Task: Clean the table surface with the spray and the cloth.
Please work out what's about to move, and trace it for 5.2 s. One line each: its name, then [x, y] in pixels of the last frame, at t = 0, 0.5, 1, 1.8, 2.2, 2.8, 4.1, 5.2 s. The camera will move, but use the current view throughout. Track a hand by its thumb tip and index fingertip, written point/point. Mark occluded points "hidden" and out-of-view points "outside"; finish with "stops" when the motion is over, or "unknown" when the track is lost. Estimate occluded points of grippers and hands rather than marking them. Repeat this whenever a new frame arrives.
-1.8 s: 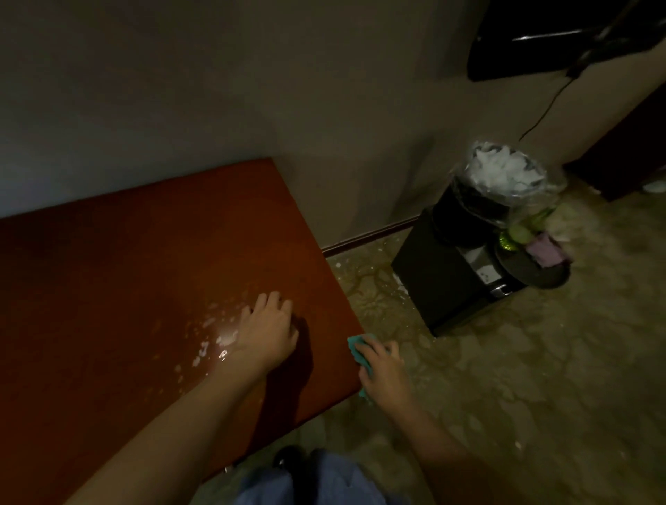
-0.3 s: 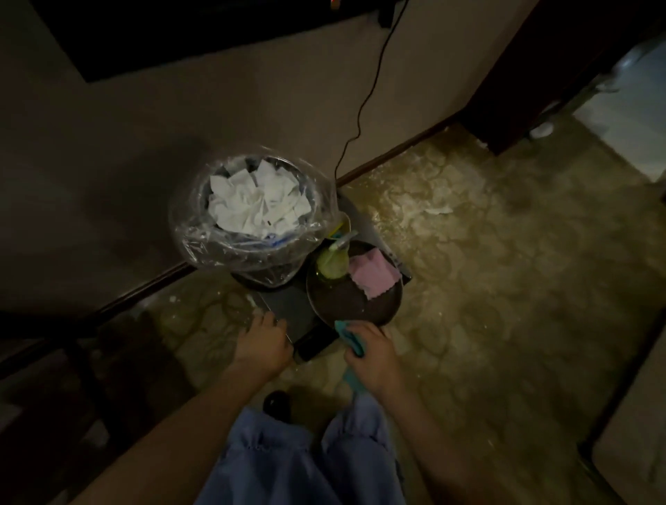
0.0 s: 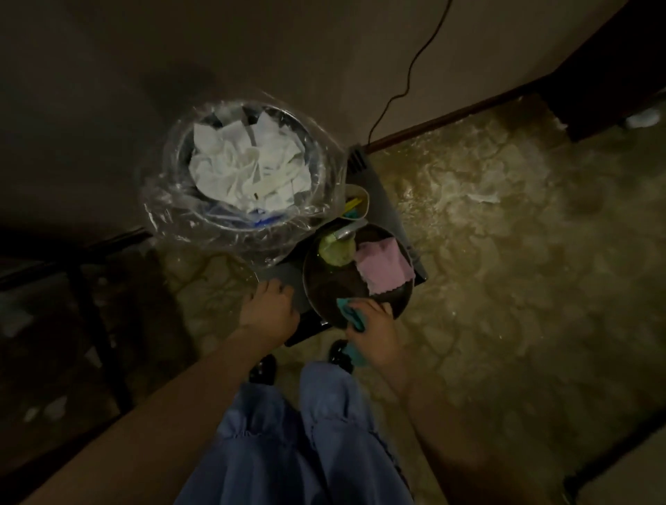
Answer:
teal cloth: [352, 318] [342, 286] [334, 289] [352, 301] [352, 301] [352, 301] hidden hidden
left hand: [294, 305]/[288, 287] [319, 291]/[311, 279] [312, 291]/[304, 279] [351, 281]/[342, 272] [349, 281]/[341, 272] [350, 264]/[337, 249] unknown
right hand: [350, 328]/[348, 306] [343, 296]/[339, 278] [344, 298]/[335, 290] [376, 280]/[378, 255] [380, 275]/[375, 257] [398, 286]/[387, 271] unknown

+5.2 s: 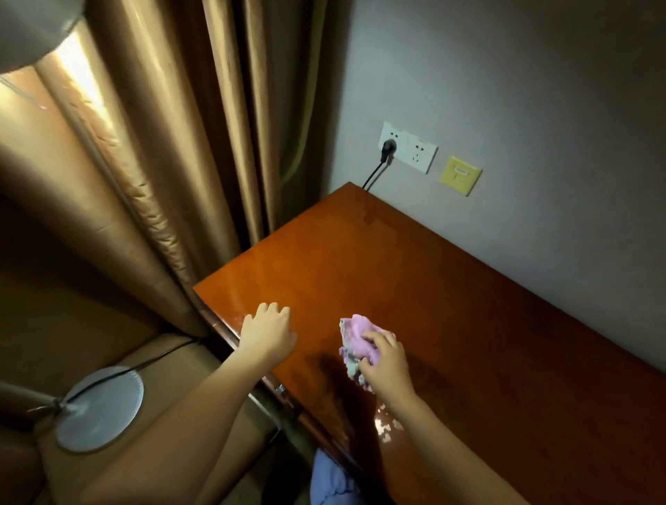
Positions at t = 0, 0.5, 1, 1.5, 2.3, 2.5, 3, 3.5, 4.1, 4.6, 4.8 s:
pink cloth: [360, 344] [327, 276] [339, 269] [351, 219] [347, 200] [350, 204] [347, 206] [332, 219] [311, 238] [289, 247] [312, 254]
left hand: [293, 321]/[288, 308] [282, 274]/[276, 265] [311, 252]/[303, 238] [318, 245]/[311, 231] [316, 242]/[310, 230] [316, 241]/[309, 229] [315, 236]/[309, 223] [313, 237]/[305, 231] [267, 266]/[254, 264] [258, 269]/[247, 259] [247, 280]/[236, 276]
right hand: [363, 357]/[361, 335] [332, 277]/[339, 270] [316, 265]/[328, 261] [331, 214]/[345, 203] [326, 197]/[338, 184] [330, 209]/[336, 192] [326, 211]/[331, 196] [310, 225]/[313, 209] [288, 247]/[290, 230] [265, 258]/[268, 237] [287, 264]/[292, 249]

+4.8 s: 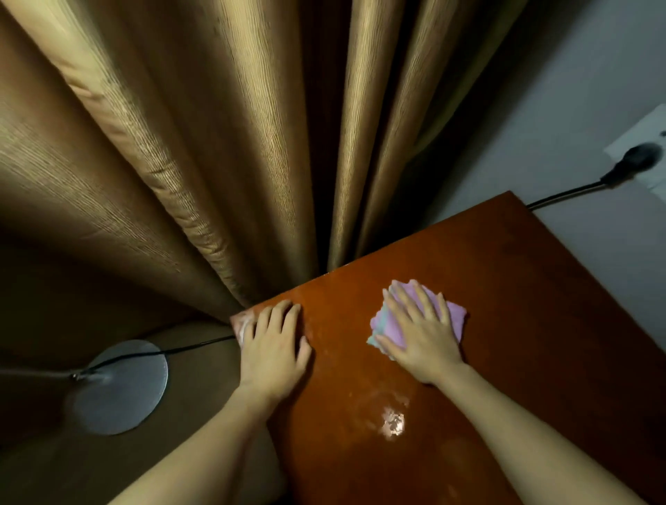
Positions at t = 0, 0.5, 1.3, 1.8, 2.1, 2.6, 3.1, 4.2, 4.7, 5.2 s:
pink cloth: [417, 320] [331, 347] [311, 390] [314, 409] [398, 371] [444, 386] [474, 353] [518, 295] [536, 267] [565, 276]
left hand: [307, 335]/[295, 313] [248, 362]/[237, 336] [219, 375]/[211, 344] [250, 407]/[246, 386] [314, 389]/[310, 364] [356, 372]/[350, 354] [398, 337]/[382, 311] [457, 301]/[439, 271] [462, 297]/[446, 267] [464, 297]/[448, 266]
right hand: [375, 327]/[386, 292] [289, 367]/[307, 325] [277, 422]/[282, 372] [264, 442]/[286, 384] [352, 371]/[378, 329] [397, 390]/[419, 352] [428, 351]/[452, 310] [476, 283]/[502, 258] [495, 252]/[524, 232] [528, 254]/[560, 242]

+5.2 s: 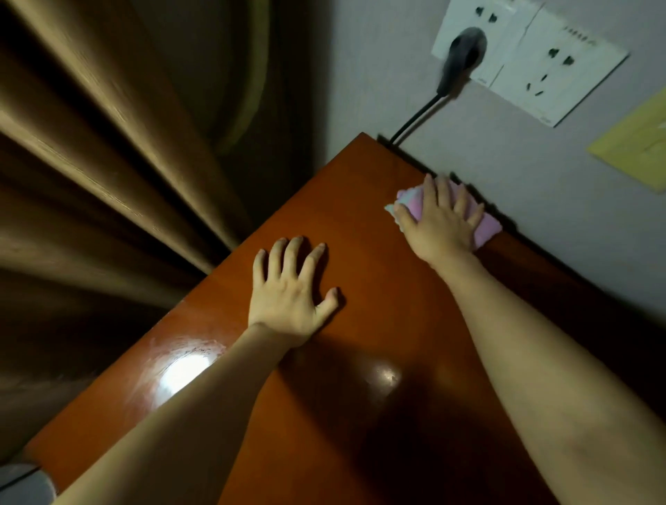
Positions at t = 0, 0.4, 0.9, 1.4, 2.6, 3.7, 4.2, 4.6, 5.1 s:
pink cloth: [442, 213] [464, 258] [444, 279] [409, 302] [391, 388] outside outside outside outside
left hand: [335, 284]/[314, 249] [336, 285]/[316, 248] [337, 284]/[316, 247] [340, 329]/[317, 291] [259, 474]/[241, 410] outside/[191, 499] outside outside outside
right hand: [397, 203]/[429, 175] [418, 270]/[431, 224] [399, 294]/[407, 243] [357, 310]/[380, 259] [334, 380]/[376, 330] outside/[364, 452] outside outside/[364, 493] outside/[490, 496]

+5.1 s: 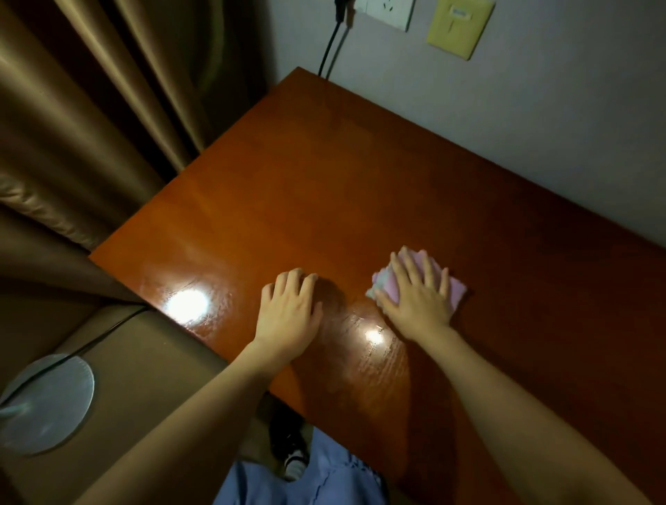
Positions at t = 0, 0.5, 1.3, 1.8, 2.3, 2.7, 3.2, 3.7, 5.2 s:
pink cloth: [417, 285] [393, 290] [443, 211] [438, 188] [421, 164] [481, 164] [505, 184] [474, 225] [472, 278]
left hand: [320, 295]/[314, 268] [323, 253]/[314, 230] [388, 205]/[378, 185] [381, 185]/[370, 168] [387, 186]/[380, 166] [394, 189]/[386, 169] [395, 198]/[386, 178] [386, 220]/[376, 199] [342, 282]/[336, 254]
right hand: [375, 286]/[395, 250] [360, 311]/[362, 273] [408, 216]/[419, 188] [406, 196]/[412, 166] [389, 171]/[400, 142] [447, 152]/[468, 138] [469, 183]/[486, 161] [440, 238]/[446, 202] [429, 283]/[446, 250]

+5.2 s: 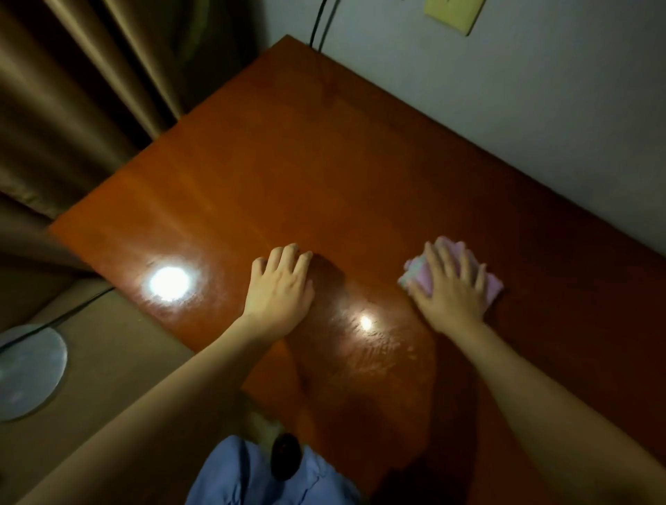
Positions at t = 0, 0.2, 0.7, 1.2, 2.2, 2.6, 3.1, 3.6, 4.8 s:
pink cloth: [451, 276] [407, 249] [406, 309] [362, 370] [368, 375] [448, 414] [448, 342] [480, 247] [451, 161]
left hand: [311, 273]/[308, 243] [274, 299]/[270, 269] [267, 322]/[263, 289] [252, 338]/[246, 305] [291, 356]/[286, 318] [357, 346]/[354, 309] [396, 301]/[389, 261] [427, 256]/[419, 219] [423, 225]/[410, 189]
right hand: [405, 278]/[428, 244] [363, 237]/[396, 212] [356, 304]/[388, 266] [317, 393]/[330, 343] [317, 364]/[353, 321] [394, 414]/[417, 371] [399, 348]/[417, 312] [436, 236]/[464, 209] [416, 164]/[428, 136]

